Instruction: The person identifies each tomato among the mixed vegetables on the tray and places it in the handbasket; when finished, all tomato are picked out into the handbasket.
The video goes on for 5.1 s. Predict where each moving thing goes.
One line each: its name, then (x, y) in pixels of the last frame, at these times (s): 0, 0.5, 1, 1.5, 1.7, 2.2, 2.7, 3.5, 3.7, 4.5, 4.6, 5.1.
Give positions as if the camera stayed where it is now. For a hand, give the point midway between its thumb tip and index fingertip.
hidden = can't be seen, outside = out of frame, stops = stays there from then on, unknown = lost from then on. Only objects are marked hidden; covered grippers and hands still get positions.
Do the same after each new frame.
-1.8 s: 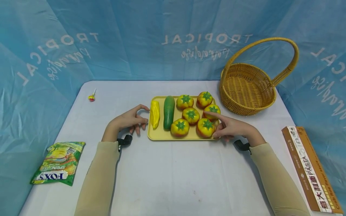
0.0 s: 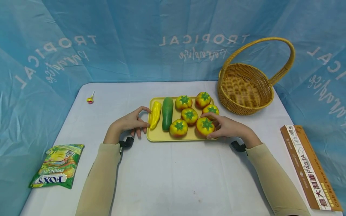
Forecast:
yellow-red tomato: (205, 126) (209, 115) (222, 97) (238, 83) (240, 83) (241, 85) (240, 87) (228, 86) stops
right hand: (200, 126) (205, 115) (217, 96) (233, 82) (235, 81) (235, 82) (235, 84) (236, 81) (237, 78) (214, 96) (212, 99) (208, 108)

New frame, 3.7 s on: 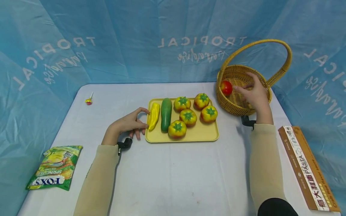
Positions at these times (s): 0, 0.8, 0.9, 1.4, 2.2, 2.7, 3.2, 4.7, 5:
yellow-red tomato: (209, 114) (209, 114) (209, 114) (209, 114) (209, 114) (209, 114) (209, 114) (216, 103) (226, 94)
right hand: (235, 79) (212, 97) (210, 100) (206, 109) (206, 112) (205, 112) (204, 113) (212, 102) (222, 93)

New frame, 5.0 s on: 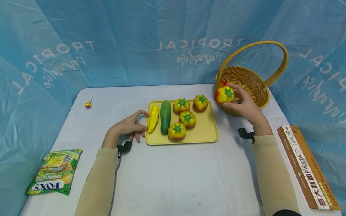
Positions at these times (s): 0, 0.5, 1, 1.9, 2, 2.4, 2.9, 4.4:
yellow-red tomato: (224, 95) (239, 87) (242, 84) (247, 100) stops
right hand: (220, 94) (235, 85) (237, 81) (238, 81) (239, 81) (240, 80) (236, 78) (199, 99)

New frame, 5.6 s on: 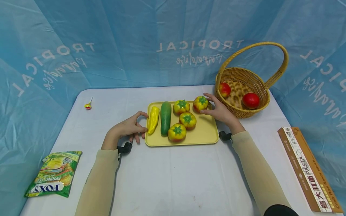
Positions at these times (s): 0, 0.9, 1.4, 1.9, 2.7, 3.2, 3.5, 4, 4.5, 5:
yellow-red tomato: (201, 104) (201, 104) (201, 103) (205, 95) (233, 86) (240, 88) (241, 89) (236, 97) stops
right hand: (198, 103) (198, 102) (198, 101) (203, 94) (230, 84) (237, 85) (238, 86) (239, 86) (239, 86) (234, 81)

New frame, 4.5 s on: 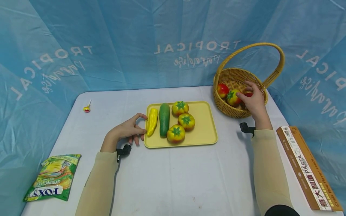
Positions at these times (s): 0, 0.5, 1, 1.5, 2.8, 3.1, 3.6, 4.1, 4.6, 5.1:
yellow-red tomato: (187, 122) (187, 122) (187, 122) (187, 122) (187, 122) (187, 122) (187, 122) (186, 122) (190, 116) (204, 103)
right hand: (237, 86) (232, 81) (213, 88) (197, 101) (186, 117) (185, 118) (184, 119) (184, 119) (188, 114) (203, 101)

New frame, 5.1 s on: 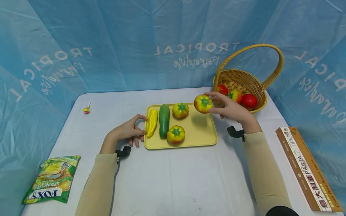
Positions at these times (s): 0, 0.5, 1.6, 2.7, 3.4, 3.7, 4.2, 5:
yellow-red tomato: (203, 104) (224, 90) (241, 86) (227, 95) stops
right hand: (203, 102) (224, 88) (240, 85) (238, 82) (216, 85) (203, 91) (189, 101) (179, 107)

